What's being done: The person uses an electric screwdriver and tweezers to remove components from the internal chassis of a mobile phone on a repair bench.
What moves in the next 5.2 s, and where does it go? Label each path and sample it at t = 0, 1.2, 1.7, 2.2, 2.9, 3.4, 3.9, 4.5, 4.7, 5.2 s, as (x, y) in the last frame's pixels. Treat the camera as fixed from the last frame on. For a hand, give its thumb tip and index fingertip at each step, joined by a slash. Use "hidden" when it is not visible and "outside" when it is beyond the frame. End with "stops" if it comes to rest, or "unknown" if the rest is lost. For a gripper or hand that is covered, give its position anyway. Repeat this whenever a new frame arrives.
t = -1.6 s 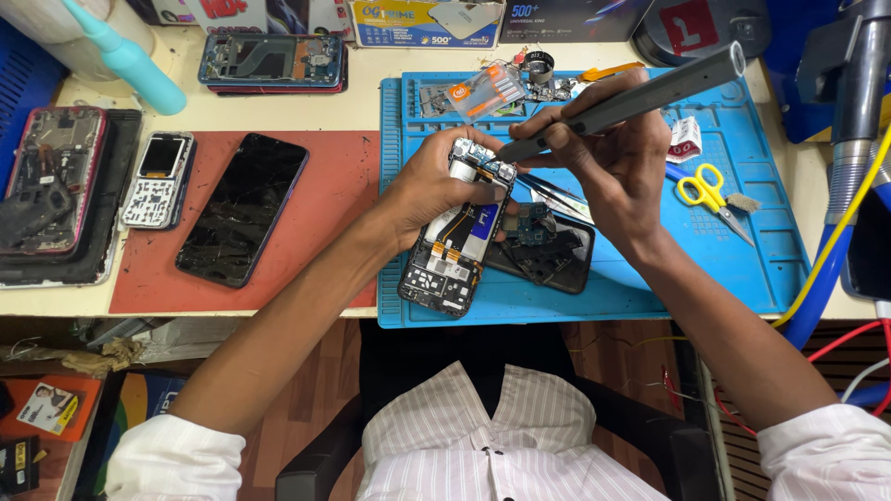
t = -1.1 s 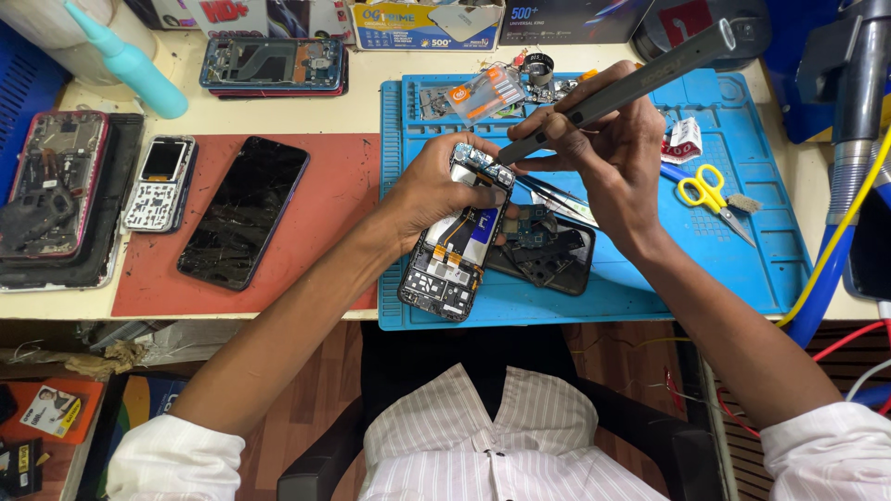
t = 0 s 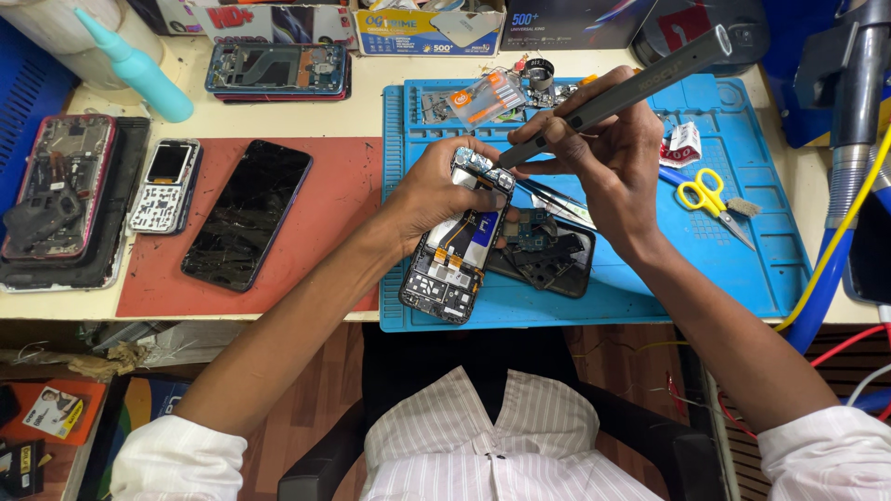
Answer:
grey electric screwdriver: (614, 99) (619, 91) (639, 80) (567, 175) stops
black tweezers: (555, 199) (555, 199) (555, 199) (555, 199) (575, 146) (590, 106) (587, 115) (577, 121) stops
left hand: (502, 201)/(494, 157) (502, 192)/(502, 151) (507, 192)/(507, 158) (504, 193)/(508, 156) (507, 193)/(510, 157) (507, 191)/(510, 157) (513, 194)/(518, 164) stops
right hand: (553, 122)/(567, 111) (575, 109)/(590, 96) (620, 75)/(631, 44) (559, 184)/(561, 158) (529, 186)/(531, 168) (616, 80)/(610, 77) (561, 134)/(579, 109) (554, 136)/(573, 119) stops

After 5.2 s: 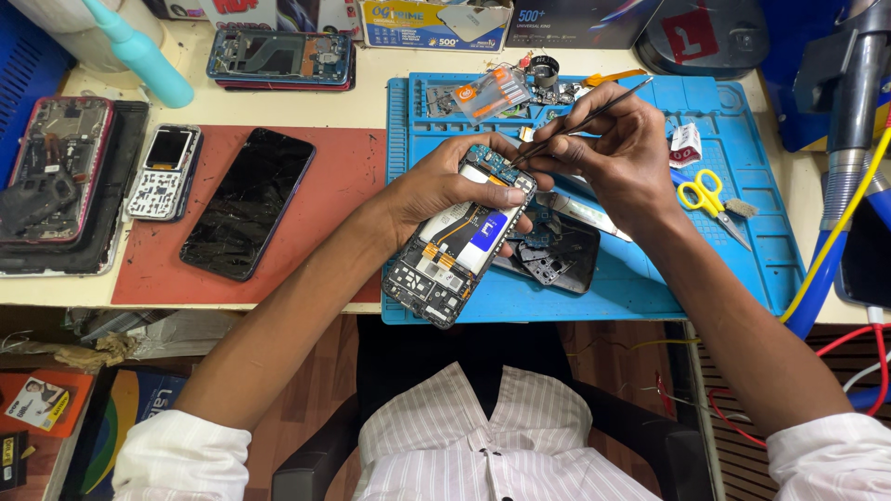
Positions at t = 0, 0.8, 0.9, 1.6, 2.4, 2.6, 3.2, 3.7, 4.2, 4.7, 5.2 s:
open phone chassis with battery: (459, 235) (431, 199) (428, 196) (424, 202) (445, 228) stops
black tweezers: (582, 122) (582, 122) (578, 124) (533, 163) (578, 168) (580, 171) (586, 179) (591, 186) hidden hidden hidden
small blue circuit board: (503, 167) (461, 122) (457, 118) (466, 130) (499, 165) (504, 172) (500, 163) (498, 164) (499, 165) (493, 161) (517, 142)
left hand: (521, 195)/(525, 158) (483, 135)/(488, 117) (474, 118)/(484, 112) (460, 92)/(483, 118) (468, 86)/(507, 155) (473, 96)/(510, 158) (473, 101)/(500, 149) (471, 102)/(498, 151) (476, 102)/(502, 149) (466, 97)/(502, 150) (464, 96)/(498, 147)
right hand: (555, 138)/(574, 120) (561, 134)/(580, 117) (557, 138)/(578, 122) (516, 188)/(526, 170) (554, 173)/(550, 129) (555, 179)/(547, 158) (555, 187)/(549, 168) (585, 113)/(582, 102) (541, 151)/(538, 133) (507, 177)/(513, 157) (531, 150)/(539, 147)

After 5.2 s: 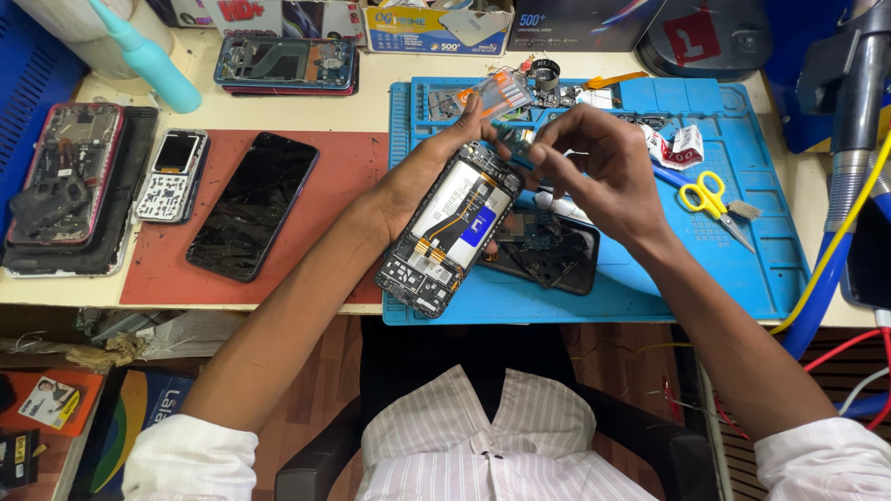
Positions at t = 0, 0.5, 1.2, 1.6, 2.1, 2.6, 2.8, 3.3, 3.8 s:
open phone chassis with battery: (450, 230) (444, 226) (443, 222) (444, 223) (442, 220) (448, 212) (450, 211) (455, 213) (464, 233)
small blue circuit board: (518, 146) (506, 182) (504, 189) (505, 186) (508, 185) (526, 225) (532, 237) stops
left hand: (466, 101)/(500, 151) (464, 104)/(495, 154) (443, 82)/(498, 142) (446, 90)/(493, 150) (435, 78)/(499, 136) (452, 107)/(494, 127) (457, 103)/(504, 131) (462, 102)/(521, 144) (493, 137)/(536, 186)
right hand: (533, 153)/(541, 150) (531, 195)/(539, 182) (523, 204)/(548, 176) (527, 191)/(519, 174) (536, 180)/(523, 167) (551, 217)/(539, 202) (551, 226)/(533, 214) (544, 207)/(542, 198) (529, 180)/(530, 198)

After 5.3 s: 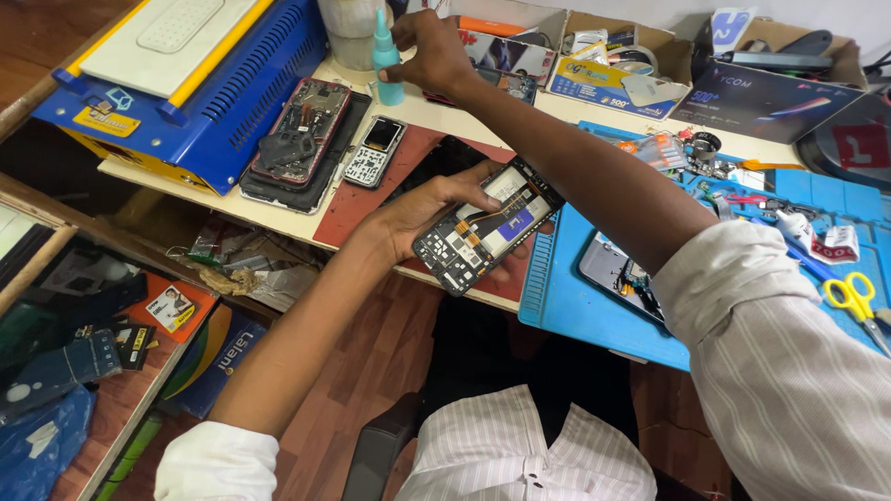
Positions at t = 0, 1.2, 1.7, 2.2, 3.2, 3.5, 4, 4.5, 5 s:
open phone chassis with battery: (489, 225) (478, 240) (485, 240) (490, 243) (488, 247) (478, 247) (479, 246) (475, 245) (468, 234)
black tweezers: hidden (599, 203) (599, 203) (599, 203) (599, 203) (599, 203) (599, 203) (599, 203) (601, 173)
teal squeeze bottle: (387, 63) (560, 141) (568, 143) (568, 142) (620, 94) (644, 107) (655, 140) (662, 164) (662, 164)
left hand: (493, 204)/(522, 178) (512, 189)/(535, 152) (518, 186)/(531, 145) (522, 189)/(536, 151) (517, 205)/(546, 172) (518, 187)/(546, 176) (520, 196)/(546, 178) (512, 194)/(541, 176) (507, 184)/(531, 164)
right hand: (380, 77)/(391, 33) (559, 169)/(550, 119) (573, 166)/(559, 121) (572, 168)/(561, 130) (616, 122)/(616, 79) (609, 135)/(631, 105) (626, 169)/(641, 121) (674, 119)/(705, 80) (556, 192)/(541, 174)

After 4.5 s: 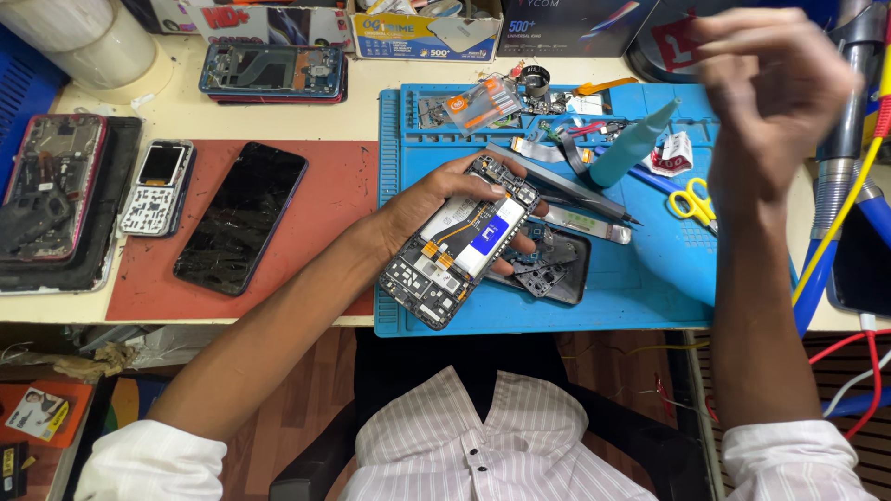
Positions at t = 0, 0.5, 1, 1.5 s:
black tweezers: (583, 196) (583, 167) (583, 136) (582, 104)
left hand: (494, 190)/(525, 172) (489, 180)/(515, 160) (490, 193)/(518, 176) (499, 212)/(520, 183)
right hand: (654, 112)/(684, 73) (541, 188)/(526, 170) (535, 184)/(521, 170) (588, 108)/(598, 76)

